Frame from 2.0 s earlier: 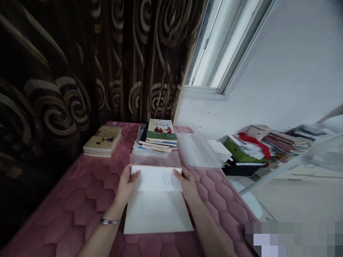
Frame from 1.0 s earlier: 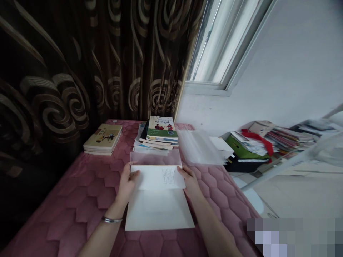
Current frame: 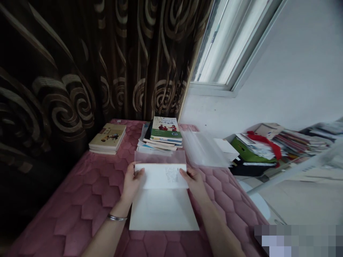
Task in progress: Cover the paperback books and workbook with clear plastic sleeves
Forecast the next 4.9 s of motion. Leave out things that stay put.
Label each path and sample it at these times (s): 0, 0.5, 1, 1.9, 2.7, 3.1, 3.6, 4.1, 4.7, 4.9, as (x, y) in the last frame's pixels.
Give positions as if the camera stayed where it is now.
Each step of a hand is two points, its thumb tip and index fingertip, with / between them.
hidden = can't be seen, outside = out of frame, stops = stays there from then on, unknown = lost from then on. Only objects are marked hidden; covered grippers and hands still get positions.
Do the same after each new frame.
clear plastic book sleeve: (160, 158) (160, 156) (161, 157) (162, 160) (162, 161) (161, 162) (162, 164) stops

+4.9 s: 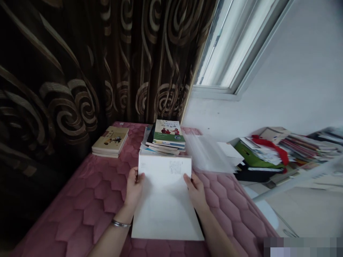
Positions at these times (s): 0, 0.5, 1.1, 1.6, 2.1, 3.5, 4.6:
left hand: (145, 173)/(142, 171) (145, 173)/(142, 170) (145, 172)/(142, 173) (145, 172)/(142, 173) (146, 173)/(142, 172) (145, 172)/(142, 167) (144, 181)/(156, 174)
right hand: (185, 176)/(182, 177) (185, 175)/(181, 173) (185, 175)/(181, 173) (185, 175)/(181, 176) (185, 176)/(181, 175) (185, 173)/(185, 181) (179, 172)/(180, 174)

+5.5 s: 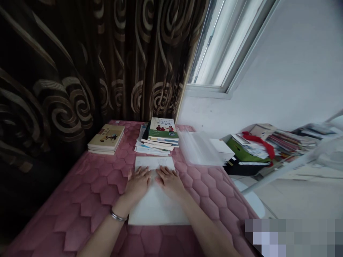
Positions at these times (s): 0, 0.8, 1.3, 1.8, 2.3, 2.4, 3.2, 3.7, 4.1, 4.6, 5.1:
tan illustrated paperback book: (157, 189) (157, 189) (151, 212) stops
left hand: (149, 178)/(152, 171) (160, 216)/(163, 203) (157, 243)/(155, 231) (146, 193)/(144, 181) (151, 182)/(153, 172) (150, 183)/(153, 172) (142, 179)/(138, 168) (144, 190)/(141, 179) stops
right hand: (156, 178)/(156, 171) (157, 177)/(156, 170) (154, 195)/(154, 184) (153, 195)/(154, 183) (153, 193)/(155, 182) (151, 186)/(154, 176) (157, 176)/(164, 168) (157, 178)/(163, 169) (130, 171)/(138, 170) (128, 172)/(136, 170) (153, 178)/(158, 180)

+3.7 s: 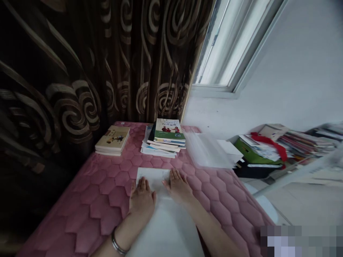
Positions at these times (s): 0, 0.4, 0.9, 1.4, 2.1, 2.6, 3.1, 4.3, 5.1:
left hand: (152, 192)/(148, 181) (153, 192)/(148, 182) (153, 193)/(146, 181) (153, 193)/(147, 181) (189, 200)/(178, 183) (190, 201)/(179, 184) (191, 201)/(179, 184) (149, 189)/(149, 179) (147, 177)/(148, 179)
right hand: (165, 180)/(171, 171) (137, 173)/(145, 171) (136, 174)/(142, 171) (161, 179)/(166, 182) (179, 182)/(182, 184) (178, 170)/(181, 172) (176, 167)/(178, 168) (153, 180)/(153, 173) (192, 212)/(190, 212)

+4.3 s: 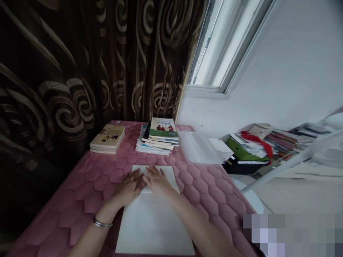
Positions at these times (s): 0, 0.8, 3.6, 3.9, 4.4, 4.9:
tan illustrated paperback book: (154, 206) (155, 205) (169, 184) (171, 186) (170, 186) (158, 184)
left hand: (144, 184)/(144, 175) (142, 173)/(143, 176) (175, 177)/(167, 164) (182, 185)/(173, 169) (162, 178)/(162, 170) (144, 169)/(144, 164)
right hand: (147, 176)/(148, 170) (182, 204)/(182, 205) (163, 176)/(168, 164) (179, 167)/(172, 166) (182, 169)/(177, 164) (172, 170)/(167, 164)

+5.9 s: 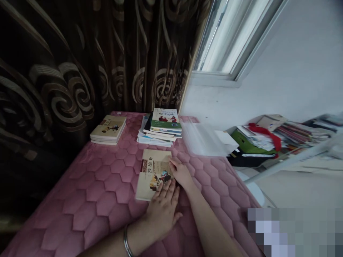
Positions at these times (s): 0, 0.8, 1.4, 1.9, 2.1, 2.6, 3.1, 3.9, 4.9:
tan illustrated paperback book: (155, 175) (155, 175) (155, 175) (155, 175) (155, 175) (158, 175) (158, 173) (159, 162) (160, 167)
left hand: (183, 214)/(181, 188) (182, 212)/(180, 189) (184, 214)/(180, 193) (180, 211)/(179, 188) (178, 210)/(179, 187) (149, 177)/(145, 172) (144, 168)/(142, 162) (146, 162)/(143, 157) (151, 174)/(154, 167)
right hand: (171, 164)/(168, 158) (151, 172)/(150, 157) (130, 177)/(127, 163) (145, 161)/(143, 152) (168, 159)/(168, 151) (169, 168)/(168, 160) (170, 170)/(172, 163) (172, 161)/(171, 152) (170, 170)/(173, 163)

